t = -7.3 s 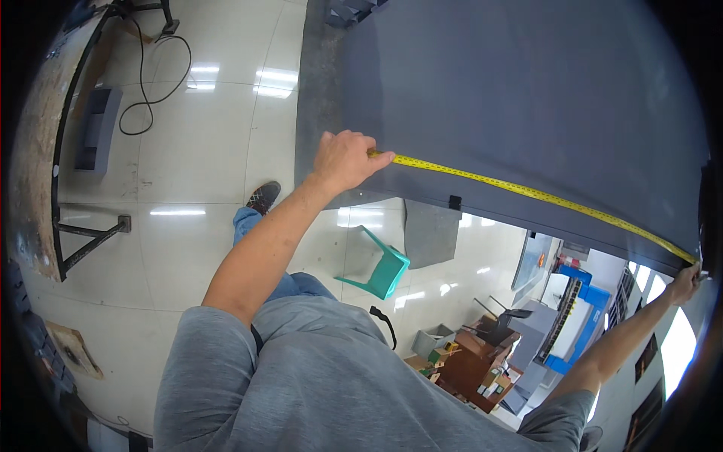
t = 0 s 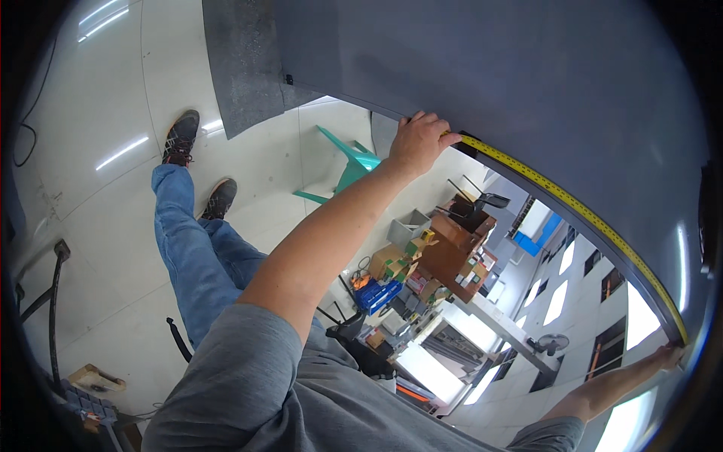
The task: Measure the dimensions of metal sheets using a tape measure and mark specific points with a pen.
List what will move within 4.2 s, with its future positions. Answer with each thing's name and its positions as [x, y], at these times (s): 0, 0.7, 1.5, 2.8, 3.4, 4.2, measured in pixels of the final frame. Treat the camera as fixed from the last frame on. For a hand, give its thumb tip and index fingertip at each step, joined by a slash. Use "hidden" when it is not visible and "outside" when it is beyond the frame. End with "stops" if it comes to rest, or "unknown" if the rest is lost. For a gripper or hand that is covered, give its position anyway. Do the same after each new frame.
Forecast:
yellow tape measure: [576, 206] [590, 213] [591, 212] [595, 215] stops
left hand: [454, 138]/[443, 136] [464, 141]/[455, 137] [467, 138]/[453, 135] [477, 142]/[456, 141] stops

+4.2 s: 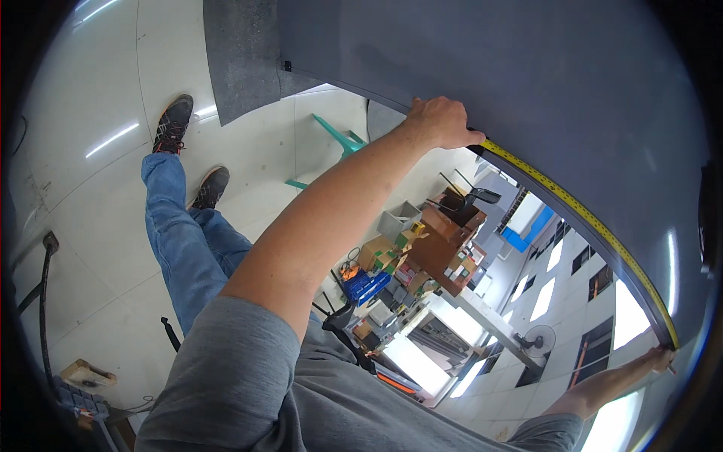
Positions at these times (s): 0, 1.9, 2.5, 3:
yellow tape measure: [587, 216] [621, 262] [610, 234] [620, 244]
white and red marker pen: [670, 367] hidden [672, 316] hidden
left hand: [477, 136]/[451, 136] [383, 207]/[308, 212] [381, 228]/[300, 230] [392, 192]/[294, 191]

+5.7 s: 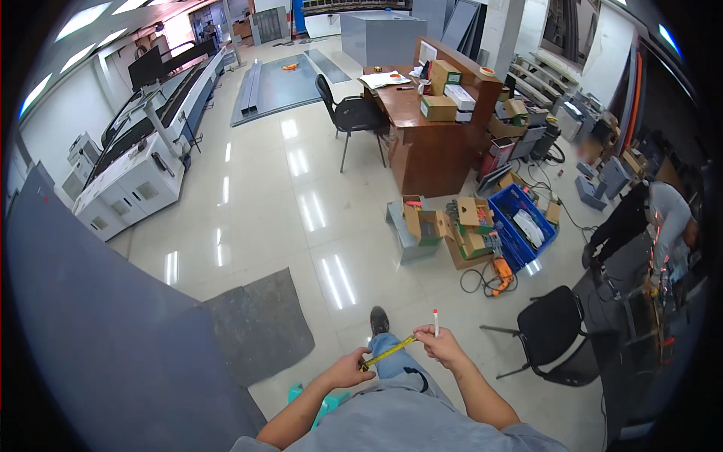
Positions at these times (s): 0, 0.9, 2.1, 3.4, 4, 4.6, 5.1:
yellow tape measure: [384, 355] [269, 158] [292, 65] [356, 35] [392, 31] [422, 29] [440, 27]
white and red marker pen: [436, 323] [287, 142] [323, 45] [368, 31] [407, 27] [426, 28] [444, 28]
left hand: [369, 374]/[366, 352] [274, 160]/[272, 158] [277, 77]/[279, 80] [352, 37]/[356, 38] [384, 33]/[383, 36] [423, 28]/[424, 30] [439, 26]/[440, 26]
right hand: [416, 335]/[413, 335] [281, 151]/[284, 152] [314, 50]/[315, 51] [362, 32]/[363, 33] [402, 28]/[402, 29] [421, 28]/[424, 29] [440, 28]/[441, 28]

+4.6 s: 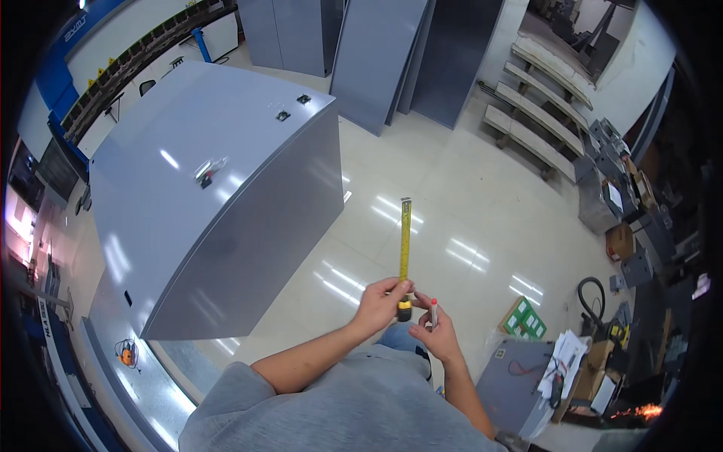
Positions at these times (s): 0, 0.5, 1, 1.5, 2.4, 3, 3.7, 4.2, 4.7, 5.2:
yellow tape measure: [404, 303] [431, 153] [393, 72] [351, 59] [289, 88] [280, 94] [280, 95] [287, 93] [310, 85] [290, 86]
white and red marker pen: [434, 313] [448, 151] [400, 68] [350, 58] [286, 91] [276, 96] [278, 99] [283, 96] [304, 88] [276, 88]
left hand: [402, 287]/[407, 289] [425, 145]/[428, 145] [382, 70]/[381, 70] [344, 63]/[342, 64] [336, 115]/[337, 122] [332, 120]/[333, 128] [332, 122]/[334, 130] [332, 114]/[331, 121] [317, 87]/[314, 91] [338, 109]/[334, 113]
right hand: [411, 326]/[416, 296] [435, 162]/[428, 150] [397, 80]/[384, 77] [360, 62]/[348, 68] [292, 84]/[288, 93] [283, 91]/[277, 100] [285, 95]/[277, 102] [291, 95]/[280, 101] [315, 84]/[306, 92] [292, 86]/[288, 91]

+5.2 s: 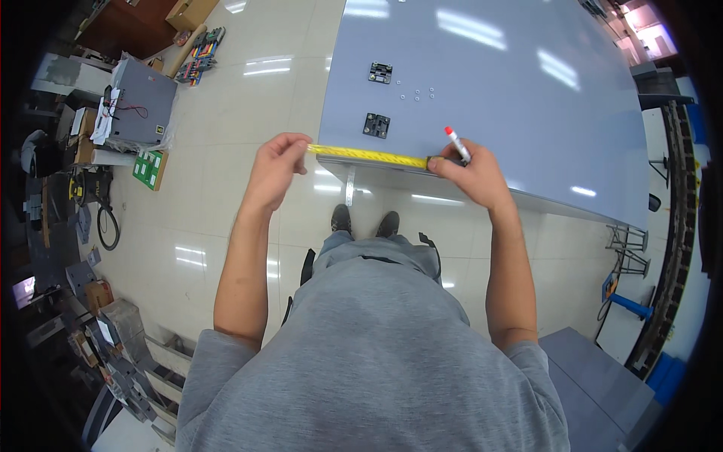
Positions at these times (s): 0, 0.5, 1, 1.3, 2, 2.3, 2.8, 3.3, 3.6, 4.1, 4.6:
yellow tape measure: [437, 164] [459, 170] [432, 151] [432, 153] [384, 166] [360, 206] [348, 212] [346, 229] [321, 218] [333, 218] [341, 234]
white and red marker pen: [458, 145] [486, 152] [441, 137] [442, 144] [389, 157] [367, 183] [359, 190] [354, 198] [358, 192] [404, 179] [398, 172]
left hand: [301, 148]/[310, 145] [306, 168]/[309, 161] [309, 141]/[307, 141] [319, 142]/[316, 141] [319, 152]/[318, 148] [335, 184]/[333, 176] [323, 189]/[325, 183] [317, 190]/[324, 188] [311, 189]/[322, 189] [332, 190]/[346, 192] [356, 209]/[369, 214]
right hand: [433, 168]/[441, 168] [454, 171]/[459, 172] [422, 156]/[438, 148] [417, 159]/[438, 144] [375, 171]/[389, 158] [353, 198]/[357, 201] [344, 202]/[337, 204] [342, 220]/[339, 232] [340, 208]/[339, 223] [378, 166]/[365, 192] [380, 170]/[372, 186]

